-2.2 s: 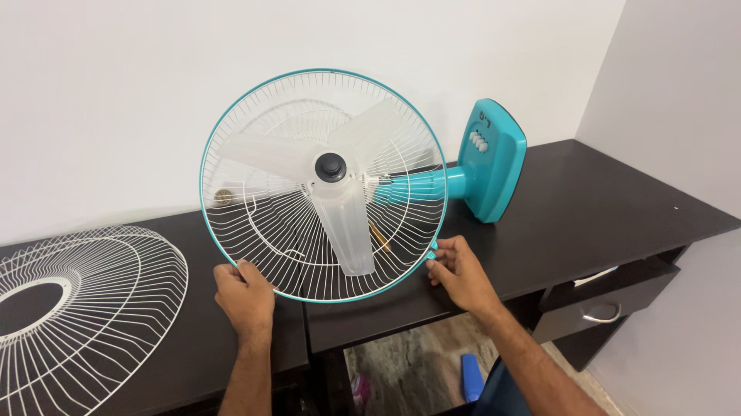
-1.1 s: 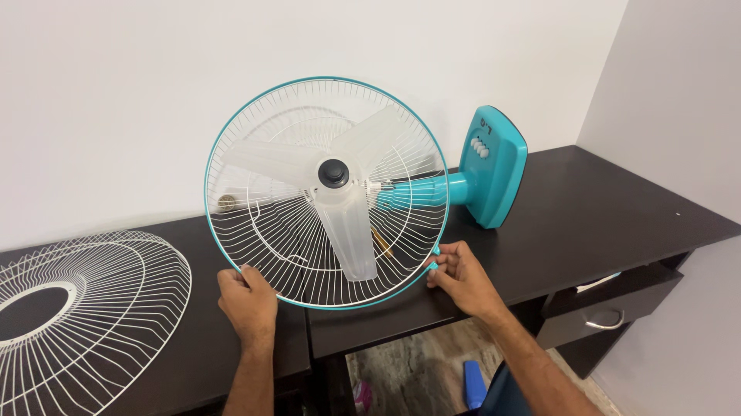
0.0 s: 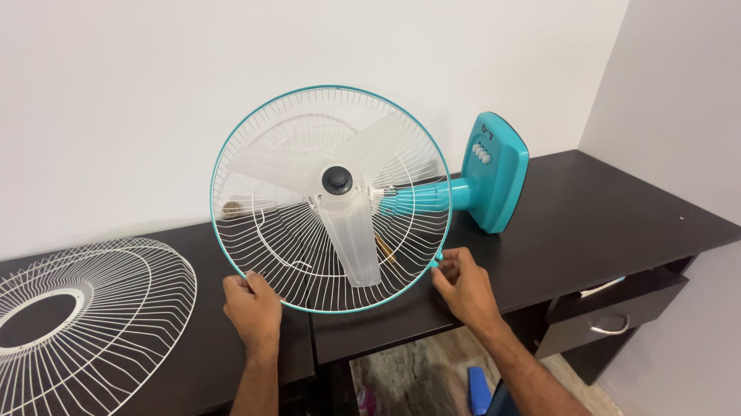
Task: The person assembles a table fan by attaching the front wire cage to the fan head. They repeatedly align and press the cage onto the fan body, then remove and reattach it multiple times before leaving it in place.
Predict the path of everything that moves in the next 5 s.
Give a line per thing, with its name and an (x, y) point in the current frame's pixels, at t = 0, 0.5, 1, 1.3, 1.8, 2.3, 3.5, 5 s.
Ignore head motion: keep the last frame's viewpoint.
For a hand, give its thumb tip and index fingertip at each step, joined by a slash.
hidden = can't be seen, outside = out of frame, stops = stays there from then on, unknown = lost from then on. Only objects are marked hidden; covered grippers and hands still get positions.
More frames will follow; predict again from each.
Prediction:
left hand: (251, 273)/(258, 283) (254, 272)/(259, 284) (251, 274)/(257, 287) (242, 267)/(249, 281) (248, 269)/(248, 277) (245, 271)/(243, 284) (237, 252)/(231, 261) (230, 243)/(224, 249)

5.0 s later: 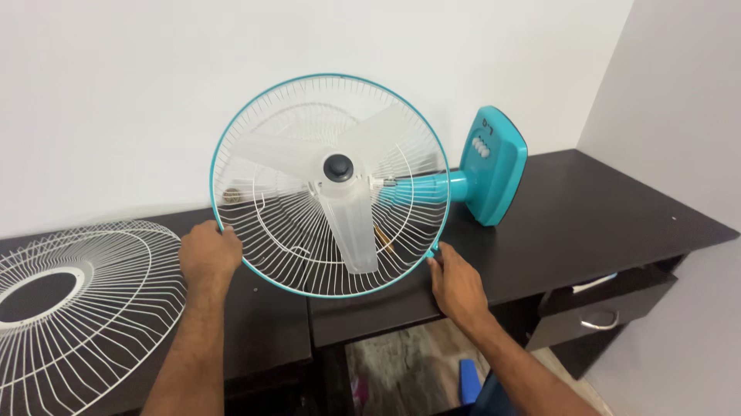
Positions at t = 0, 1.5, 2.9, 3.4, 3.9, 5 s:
teal fan rim ring: (331, 185) (336, 192) (336, 196) (330, 193) (324, 203) (330, 203)
left hand: (229, 227)/(223, 232) (229, 226)/(232, 233) (266, 112)/(267, 113) (278, 108)/(275, 109) (317, 104)/(311, 86) (449, 206)/(449, 208)

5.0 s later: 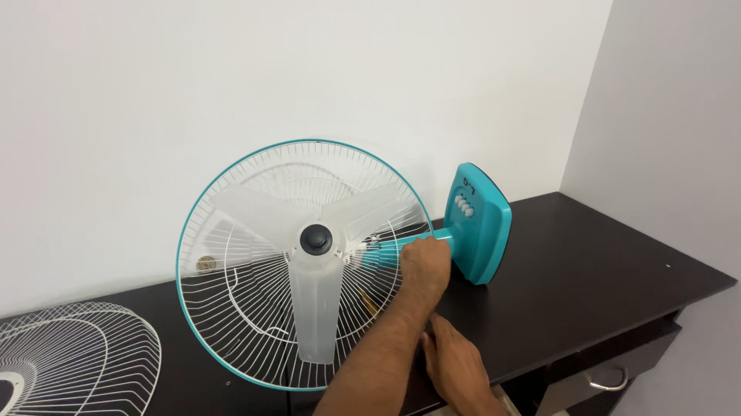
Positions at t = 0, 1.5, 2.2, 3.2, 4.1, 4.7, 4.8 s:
left hand: (435, 260)/(435, 262) (362, 394)/(365, 387) (363, 395)/(361, 388) (345, 366)/(352, 368) (340, 364)/(348, 363) (378, 379)/(373, 389) (386, 383)/(374, 376)

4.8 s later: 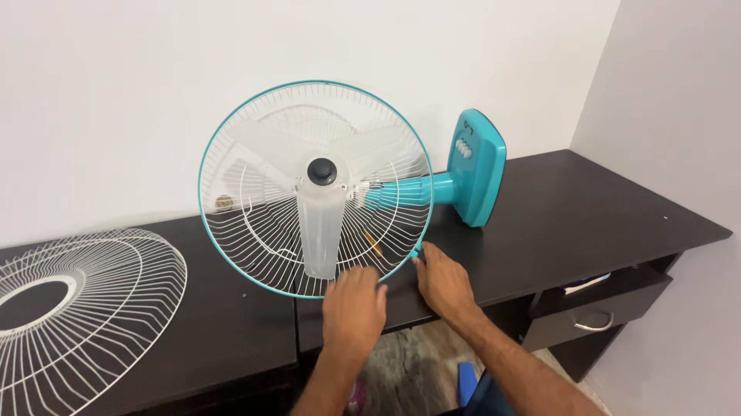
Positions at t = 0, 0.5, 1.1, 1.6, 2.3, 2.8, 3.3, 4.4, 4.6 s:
teal fan rim ring: (316, 188) (318, 189) (324, 190) (324, 193) (323, 190) (319, 161) (315, 174) (315, 190) (320, 195)
left hand: (384, 291)/(374, 286) (381, 285)/(381, 279) (297, 257)/(273, 247) (233, 260)/(235, 261) (307, 287)/(288, 299) (358, 274)/(359, 271) (371, 279)/(363, 273) (408, 263)/(407, 250) (407, 271)/(408, 261)
right hand: (416, 259)/(421, 248) (416, 261)/(423, 247) (418, 263)/(423, 248) (416, 263)/(424, 248) (417, 263)/(424, 248) (414, 243)/(420, 228) (417, 249)/(423, 232) (418, 258)/(424, 244) (421, 267)/(425, 251)

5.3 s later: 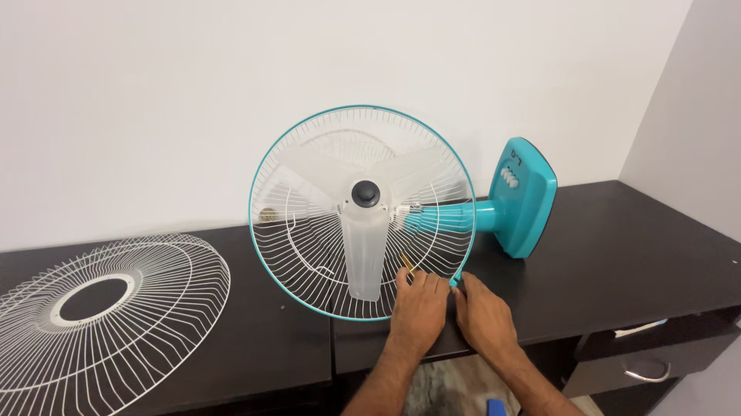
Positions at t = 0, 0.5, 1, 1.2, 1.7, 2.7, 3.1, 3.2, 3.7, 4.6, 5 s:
teal fan rim ring: (362, 213) (363, 217) (365, 219) (362, 220) (366, 225) (358, 227) (355, 227) (357, 227) (360, 220) (353, 230) (364, 225)
left hand: (441, 296)/(443, 288) (447, 305)/(443, 292) (448, 303)/(443, 291) (448, 303)/(444, 291) (449, 306)/(446, 297) (362, 145)/(359, 142) (335, 127)/(333, 130) (337, 125)/(334, 130) (341, 121)/(337, 124) (388, 164)/(383, 148) (390, 205)/(384, 185)

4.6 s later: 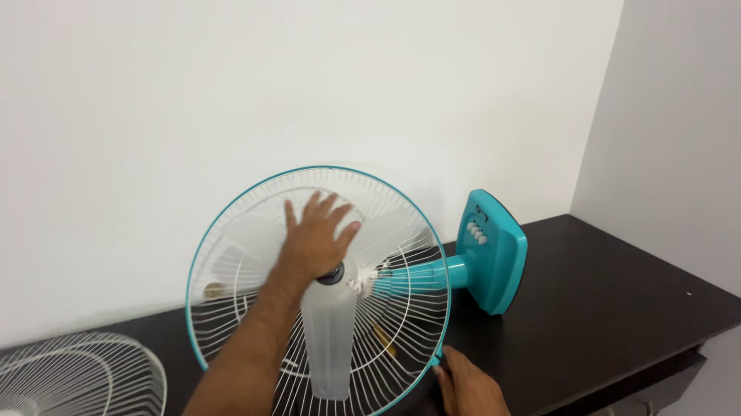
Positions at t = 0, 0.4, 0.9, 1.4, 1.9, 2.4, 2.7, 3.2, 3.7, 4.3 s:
white wire front cage: (70, 384) (70, 384) outside outside outside (342, 289) (342, 310) (347, 311) (346, 308) (346, 315)
teal fan rim ring: (320, 295) (332, 293) (337, 300) (335, 300) (340, 303) (341, 296) (338, 301) stops
left hand: (355, 225)/(347, 204) (361, 280)/(353, 254) outside outside (133, 311)/(48, 291) (414, 302)/(357, 255) (410, 324)/(354, 286) (416, 332)/(361, 291) (399, 307)/(366, 300) (395, 297)/(366, 305)
right hand: (438, 368)/(445, 348) (445, 375)/(451, 354) (445, 379)/(452, 359) (446, 383)/(452, 363) (446, 375)/(454, 354) (447, 373)/(452, 355) (448, 378)/(454, 359) (450, 381)/(456, 362) stops

